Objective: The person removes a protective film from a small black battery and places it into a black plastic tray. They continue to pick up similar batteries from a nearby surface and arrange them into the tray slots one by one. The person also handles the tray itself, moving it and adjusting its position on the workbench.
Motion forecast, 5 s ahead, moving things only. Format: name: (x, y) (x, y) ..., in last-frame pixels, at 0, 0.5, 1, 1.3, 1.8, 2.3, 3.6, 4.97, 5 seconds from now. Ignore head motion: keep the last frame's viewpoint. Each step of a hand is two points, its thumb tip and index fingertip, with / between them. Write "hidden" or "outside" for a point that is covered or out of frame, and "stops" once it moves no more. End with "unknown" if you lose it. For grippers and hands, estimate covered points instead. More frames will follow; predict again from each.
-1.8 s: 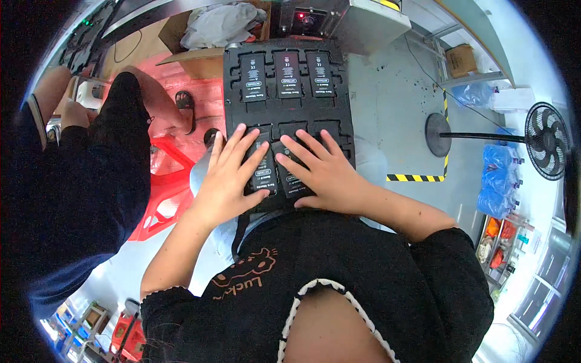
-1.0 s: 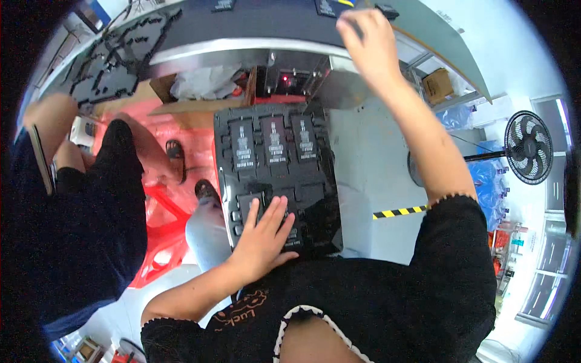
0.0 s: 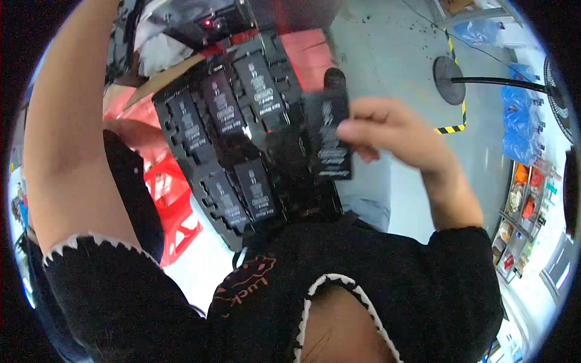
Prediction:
black plastic tray: (124, 36) (124, 36) (124, 36) (124, 36) outside (260, 141) (246, 142) stops
small black battery: (330, 134) (296, 179) (291, 174) (287, 195) (287, 195) hidden hidden hidden hidden
small black battery: (160, 158) (228, 227) (219, 254) (242, 248) (235, 251) (195, 196) (154, 154) stops
small black battery: hidden hidden hidden (36, 115) (36, 115) (36, 115) (264, 1) (261, 84) (261, 84)
right hand: (342, 137)/(349, 141) (301, 168)/(290, 136) (290, 193)/(271, 186) (302, 202)/(291, 166) (296, 74)/(294, 51) (235, 253)/(224, 229) outside/(294, 8) unknown

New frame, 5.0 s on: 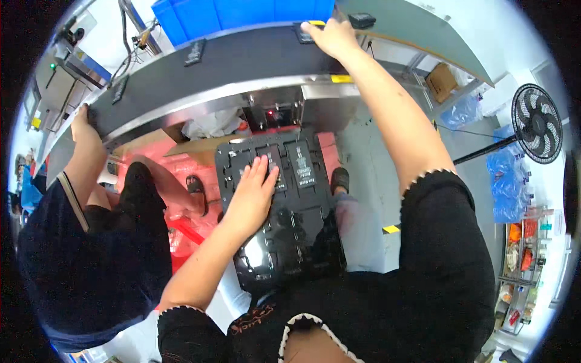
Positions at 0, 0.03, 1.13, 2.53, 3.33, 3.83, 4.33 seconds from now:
small black battery: (243, 169) (243, 169) (243, 169) (248, 178) (255, 181) stops
small black battery: (305, 34) (309, 33) (310, 213) (288, 237) stops
small black battery: (194, 53) (194, 53) (278, 51) (256, 239) stops
small black battery: (119, 89) (119, 89) (119, 89) (119, 89) (380, 33) (358, 187) (300, 227)
small black battery: hidden hidden (120, 92) (120, 92) (120, 92) (193, 166) (270, 229)
left hand: (270, 192)/(275, 166) (264, 190)/(274, 167) (286, 54)/(267, 47) (256, 205)/(248, 178) (276, 78)/(285, 52) (302, 45)/(296, 9) (276, 253)/(290, 206)
right hand: (308, 28)/(332, 27) (301, 26)/(331, 24) (316, 222)/(314, 226) (311, 169)/(308, 157) (387, 37)/(373, 39) (373, 206)/(362, 196) (308, 263)/(313, 233)

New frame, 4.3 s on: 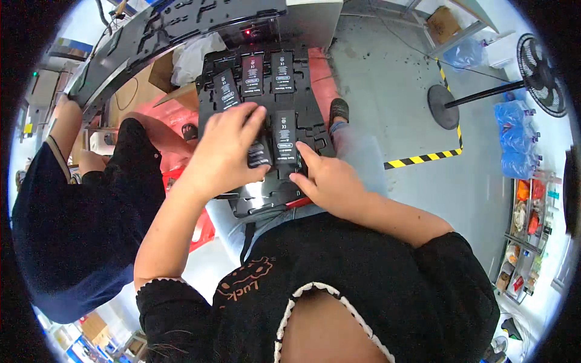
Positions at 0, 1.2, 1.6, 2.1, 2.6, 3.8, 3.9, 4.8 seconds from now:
black plastic tray: (200, 18) outside outside outside (314, 122) (383, 126) (384, 129) (308, 138)
small black battery: (285, 137) (309, 139) stops
small black battery: (258, 150) (236, 154) (231, 153) (234, 156) (202, 164) (239, 100) (238, 106) (267, 99)
left hand: (259, 165)/(267, 107) (243, 169)/(208, 136) (237, 163)/(203, 129) (239, 166)/(210, 131) (206, 181)/(176, 161) (247, 117)/(240, 79) (247, 118)/(237, 80) (271, 123)/(267, 57)
right hand: (298, 180)/(302, 147) (277, 43)/(275, 24) (225, 15)/(234, 9) outside (287, 198)/(296, 176) (420, 138)/(409, 139) (418, 139)/(408, 142) (362, 120)/(349, 118)

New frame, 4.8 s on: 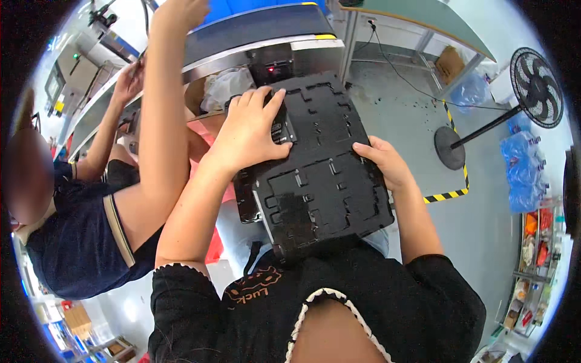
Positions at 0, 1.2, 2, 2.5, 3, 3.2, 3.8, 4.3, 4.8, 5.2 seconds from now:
black plastic tray: hidden hidden hidden hidden hidden hidden (281, 152) (275, 150) (274, 135) (296, 200)
black plastic tray: (247, 195) (247, 195) (247, 195) (237, 169) (287, 154) (305, 149) (349, 138) hidden hidden hidden
black plastic tray: (313, 163) (377, 142) (400, 138) (310, 156) (285, 149) (290, 152) (392, 126) (382, 119) (331, 91) (325, 113)
small black battery: hidden hidden hidden hidden hidden hidden (294, 163) (282, 163) (271, 141) hidden
small black battery: hidden hidden hidden hidden hidden hidden (269, 168) (254, 165) (234, 144) hidden
small black battery: hidden hidden hidden hidden hidden hidden (317, 157) (309, 154) (309, 135) hidden
small black battery: hidden (357, 76) (387, 75) (273, 109) (258, 114) (267, 116) (379, 68) (370, 47) (330, 40) (293, 37)
small black battery: (281, 127) (386, 84) (412, 88) (301, 107) (273, 111) (281, 116) (397, 79) (398, 62) (365, 50) (331, 42)
left hand: (281, 143)/(281, 90) (243, 109)/(217, 81) (267, 172)/(239, 144) (244, 179)/(241, 166) (252, 177)/(247, 168) (258, 181)/(245, 172) (259, 171)/(236, 165) (240, 158)/(246, 152) (207, 129)/(210, 117) (231, 151)/(243, 135)
right hand: (356, 144)/(346, 144) (431, 139)/(414, 136) (454, 141)/(440, 135) (354, 136)/(345, 137) (321, 131)/(342, 134) (336, 138)/(346, 143) (431, 140)/(421, 135) (438, 125)/(428, 120) (410, 48)/(397, 49) (398, 87)/(385, 91)

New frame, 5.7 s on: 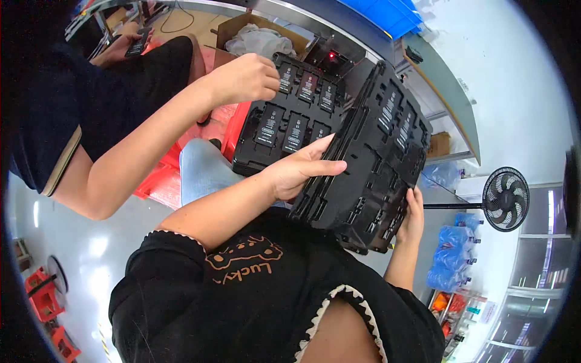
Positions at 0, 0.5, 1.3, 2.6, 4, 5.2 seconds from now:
black plastic tray: (372, 159) (366, 184) (310, 152) (290, 126) (379, 82) (384, 137)
small black battery: (389, 109) (356, 104) (307, 100) (284, 71) hidden (381, 73)
small black battery: (406, 126) (376, 119) (332, 111) (305, 82) hidden (407, 92)
left hand: (346, 166)/(354, 140) (344, 182)/(350, 162) (355, 160)/(369, 161) (236, 112)/(230, 104) (241, 135)/(231, 111) (255, 147)/(262, 124)
right hand: (410, 190)/(407, 180) (400, 207)/(398, 192) (347, 170)/(345, 158) (323, 137)/(328, 150) (478, 93)/(471, 86) (429, 182)/(427, 168)

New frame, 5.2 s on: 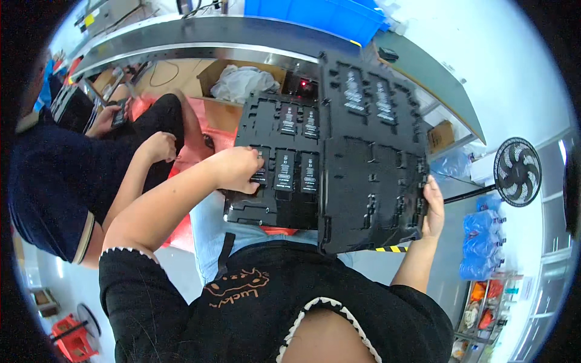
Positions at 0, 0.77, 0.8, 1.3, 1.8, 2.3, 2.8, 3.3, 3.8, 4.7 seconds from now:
black plastic tray: (372, 152) (371, 169) (370, 169) (356, 170) (330, 181) (354, 173) (340, 178) (376, 161) (367, 170) (285, 162)
small black battery: (353, 89) (355, 117) (354, 118) (338, 119) (300, 133) (254, 165) (262, 166) (273, 175) (270, 174) hidden
small black battery: (259, 168) (266, 114) (266, 113) (267, 112) (268, 115) (268, 115) (268, 115) (268, 115) (268, 115) hidden
small black battery: (384, 100) (381, 126) (380, 126) (365, 126) (327, 132) (363, 132) (347, 133) (384, 129) (377, 129) (297, 121)
left hand: (252, 189)/(255, 166) (258, 131)/(264, 119) (258, 130)/(262, 119) (267, 128)/(266, 118) (291, 152)/(299, 134) (243, 194)/(252, 172) (258, 172)/(254, 152) (275, 193)/(277, 159) (267, 191)/(270, 167) (242, 173)/(242, 165)
right hand: (426, 186)/(421, 172) (419, 202)/(414, 187) (419, 202)/(414, 187) (406, 198)/(402, 186) (384, 199)/(380, 184) (400, 202)/(397, 191) (394, 202)/(390, 191) (418, 201)/(413, 189) (413, 200)/(407, 189) (327, 184)/(326, 179)

